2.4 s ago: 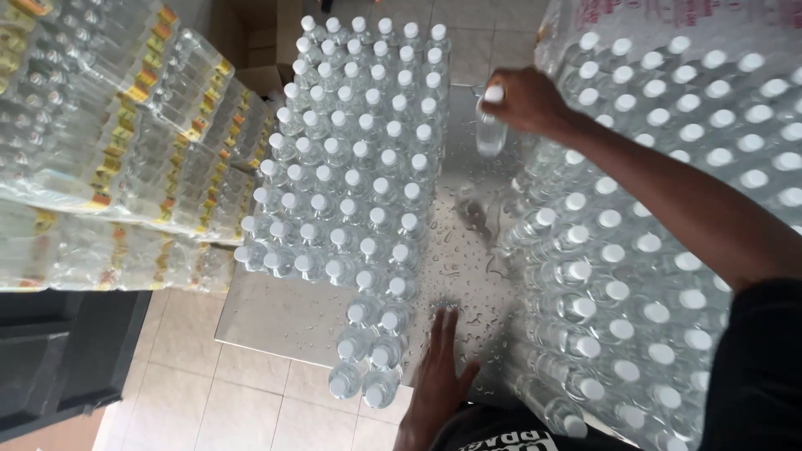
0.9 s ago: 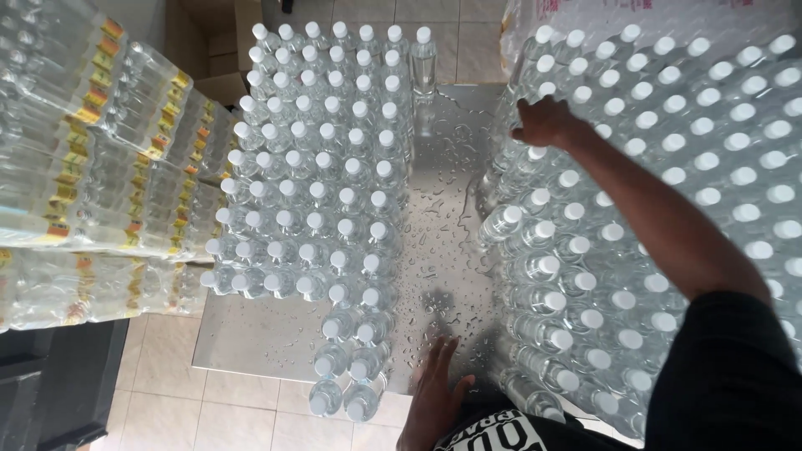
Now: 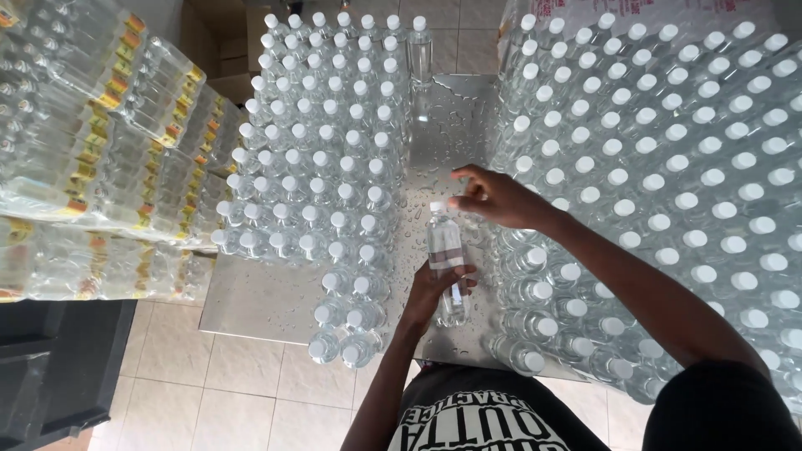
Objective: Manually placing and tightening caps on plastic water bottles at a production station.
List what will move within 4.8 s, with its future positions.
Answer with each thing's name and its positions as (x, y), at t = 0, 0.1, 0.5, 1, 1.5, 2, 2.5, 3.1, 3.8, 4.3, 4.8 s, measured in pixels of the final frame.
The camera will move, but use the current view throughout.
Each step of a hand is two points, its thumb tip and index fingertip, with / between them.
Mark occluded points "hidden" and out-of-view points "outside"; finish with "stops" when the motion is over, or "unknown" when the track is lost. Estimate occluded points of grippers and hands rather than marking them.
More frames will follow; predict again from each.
clear water bottle with white cap: (446, 261) (444, 266) (443, 270) (452, 301) (461, 311) (465, 332) (438, 357) (446, 286) (433, 81) (421, 75) (419, 72)
left hand: (463, 271)/(457, 259) (462, 270)/(456, 263) (462, 276)/(456, 270) (463, 333)/(466, 291) (467, 351)/(462, 304) (465, 365)/(477, 334) (436, 389)/(474, 366) (445, 310)/(434, 270) (444, 315)/(410, 279) (447, 315)/(417, 282) (449, 320)/(422, 287)
right hand: (458, 207)/(453, 182) (484, 208)/(477, 180) (517, 225)/(511, 207) (481, 267)/(478, 248) (500, 300)/(496, 271) (495, 301)/(507, 291) (472, 306)/(484, 312) (460, 240)/(495, 264) (425, 63)/(435, 52) (416, 53)/(422, 42) (478, 52)/(482, 53)

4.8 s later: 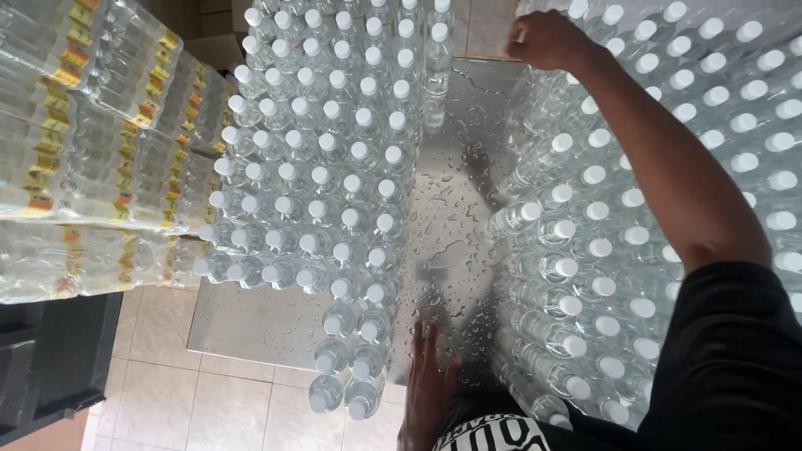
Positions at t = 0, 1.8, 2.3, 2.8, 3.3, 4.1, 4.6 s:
clear water bottle with white cap: hidden (456, 305) (447, 306) (461, 319) (472, 345) (469, 397) (469, 387)
left hand: (460, 359)/(431, 322) (447, 306)/(448, 267) (463, 311)/(451, 290) (477, 330)/(469, 301) (495, 385)/(479, 327) (484, 437)/(485, 376) (481, 408)/(468, 357)
right hand: (506, 48)/(510, 48) (495, 290)/(501, 245) (558, 343)/(545, 316) (538, 351)/(528, 336) (529, 344)/(523, 312) (515, 385)/(511, 357) (511, 370)/(507, 348)

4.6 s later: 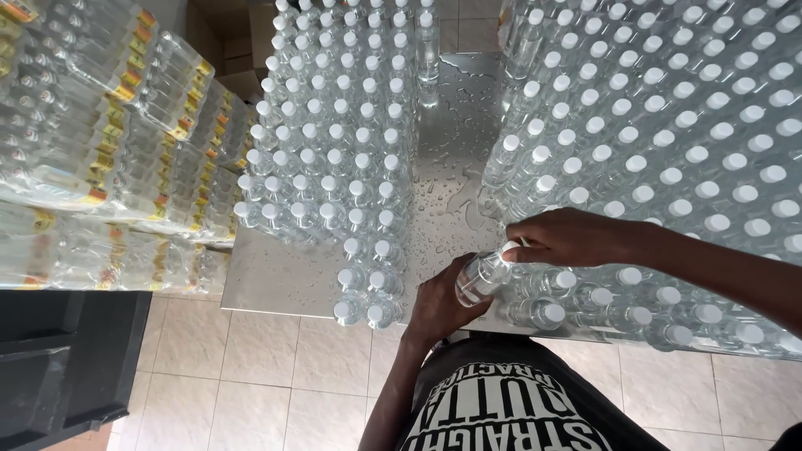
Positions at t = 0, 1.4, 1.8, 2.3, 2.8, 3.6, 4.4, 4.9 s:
clear water bottle with white cap: (477, 281) (486, 255) (482, 260) (483, 276) (480, 316) (474, 255) (457, 148) (430, 70)
left hand: (489, 298)/(474, 258) (481, 278)/(476, 234) (490, 287)/(475, 241) (493, 300)/(480, 254) (477, 350)/(502, 321) (481, 284)/(459, 245) (483, 231)/(442, 180) (488, 313)/(460, 277)
right hand: (511, 253)/(508, 246) (508, 224)/(547, 240) (516, 253)/(520, 228) (516, 246)/(523, 257) (513, 313)/(510, 273) (482, 210)/(511, 231) (449, 133)/(450, 129) (424, 55)/(427, 45)

